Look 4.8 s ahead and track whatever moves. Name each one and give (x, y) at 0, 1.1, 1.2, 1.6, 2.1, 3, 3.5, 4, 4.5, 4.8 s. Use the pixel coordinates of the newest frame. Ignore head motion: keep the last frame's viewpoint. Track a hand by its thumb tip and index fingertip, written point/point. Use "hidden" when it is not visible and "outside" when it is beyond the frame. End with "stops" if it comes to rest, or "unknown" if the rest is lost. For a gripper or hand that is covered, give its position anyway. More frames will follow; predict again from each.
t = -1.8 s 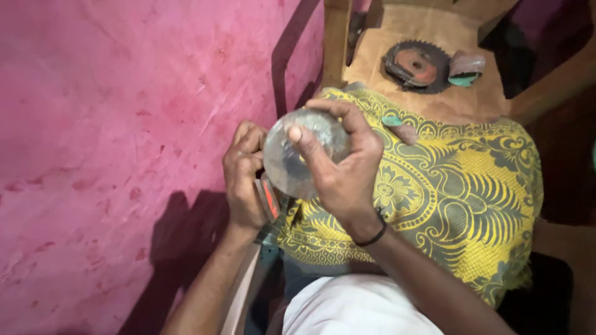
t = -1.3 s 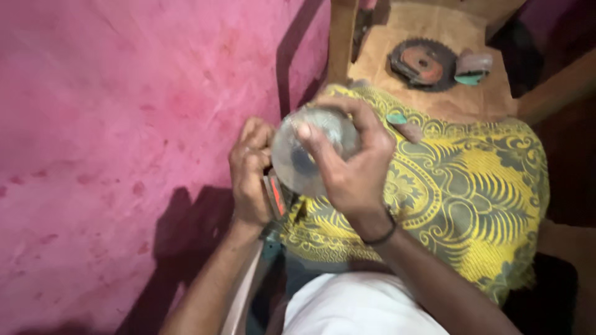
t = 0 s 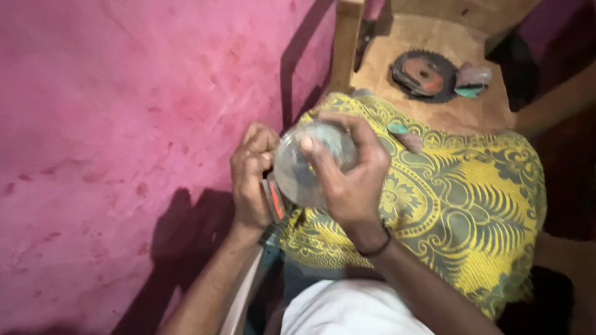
round gray abrasive disc: (316, 164) (313, 157) (321, 170) (318, 162) (369, 154) (357, 159) (349, 157) (325, 178) (305, 229) (305, 230)
orange-red notched cutter head: (273, 198) (273, 199) (279, 202) (279, 198) (279, 195) (282, 193) (237, 175) (222, 177) (234, 175) (250, 179)
left hand: (266, 155)/(268, 162) (269, 157)/(268, 164) (266, 154)/(270, 162) (267, 158)/(272, 163) (269, 153)/(274, 163) (270, 155)/(274, 164) (197, 144)/(227, 148) (170, 150)/(207, 132) (190, 152)/(217, 116) (208, 157)/(230, 122)
right hand: (309, 138)/(323, 119) (307, 140)/(324, 122) (310, 136)/(324, 116) (307, 136)/(321, 117) (371, 129)/(380, 115) (356, 137)/(365, 121) (346, 141)/(353, 123) (320, 155)/(317, 141) (282, 203)/(276, 208) (284, 197)/(274, 204)

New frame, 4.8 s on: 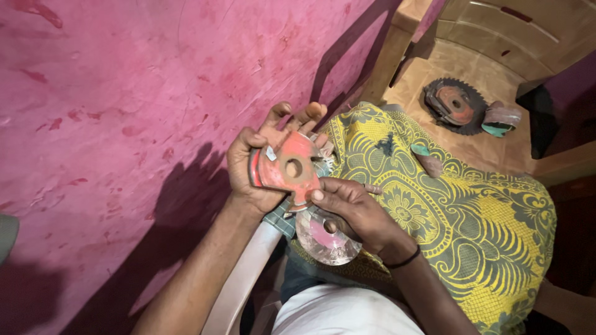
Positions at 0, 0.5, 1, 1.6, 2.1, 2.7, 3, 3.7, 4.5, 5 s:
round gray abrasive disc: (329, 231) (335, 233) (341, 230) (378, 182) (380, 177) (381, 181) (378, 184) (362, 189) (351, 193) (343, 201)
orange-red notched cutter head: (290, 169) (295, 174) (289, 179) (305, 181) (309, 174) (299, 175) (295, 180) (298, 177) (303, 173) (304, 169)
left hand: (259, 139)/(287, 111) (268, 141)/(276, 124) (273, 145)/(277, 138) (324, 207)/(299, 145) (325, 208)/(297, 137) (295, 214)/(323, 148) (286, 218)/(324, 154) (305, 202)/(299, 155) (322, 215)/(318, 154) (312, 209)/(319, 159)
right hand: (315, 194)/(301, 199) (320, 197)/(310, 207) (327, 203)/(326, 208) (377, 165)/(377, 149) (381, 160)/(380, 146) (381, 162)/(379, 150) (376, 164)/(376, 151) (352, 174)/(361, 154) (339, 181)/(352, 160) (328, 189)/(340, 166)

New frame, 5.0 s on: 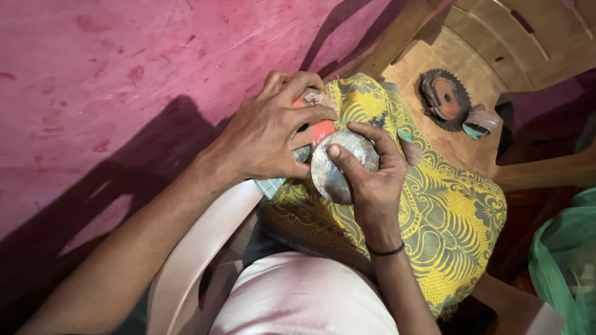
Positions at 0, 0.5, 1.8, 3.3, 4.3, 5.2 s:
round gray abrasive disc: (344, 167) (341, 166) (341, 155) stops
right hand: (332, 151)/(348, 129) (330, 142)/(348, 121) (332, 146)/(349, 130) (333, 143)/(347, 129) (332, 139)/(347, 122) (331, 137)/(346, 122)

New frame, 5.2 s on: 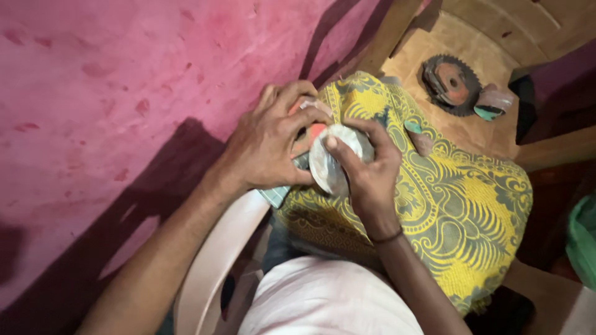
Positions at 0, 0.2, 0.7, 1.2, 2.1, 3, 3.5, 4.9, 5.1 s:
round gray abrasive disc: (340, 160) (339, 156) (345, 165) (339, 158) (340, 159) (354, 162) (340, 161) (367, 160) (349, 169)
right hand: (329, 143)/(342, 126) (331, 146)/(345, 131) (331, 140)/(344, 123) (331, 144)/(343, 129) (330, 142)/(343, 128) (343, 145)/(355, 129) (330, 145)/(344, 131) (357, 143)/(371, 128) (341, 154)/(353, 137)

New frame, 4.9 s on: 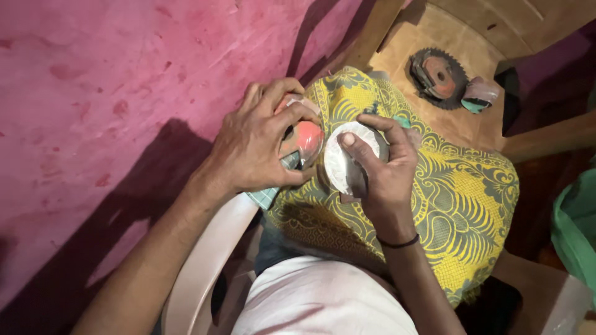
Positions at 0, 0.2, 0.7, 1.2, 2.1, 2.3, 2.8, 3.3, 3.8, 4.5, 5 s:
round gray abrasive disc: (356, 159) (338, 169) (333, 169) (335, 172) (334, 167) (330, 162) (330, 159) (333, 163) (331, 163) (332, 157) (337, 164)
right hand: (345, 142)/(359, 127) (329, 154)/(341, 136) (320, 147)/(331, 130) (320, 147)/(334, 128) (322, 141)/(334, 124) (320, 145)/(333, 130) (321, 145)/(334, 130) (319, 141)/(332, 124) (317, 141)/(331, 124) (321, 141)/(333, 126) (324, 136)/(335, 119)

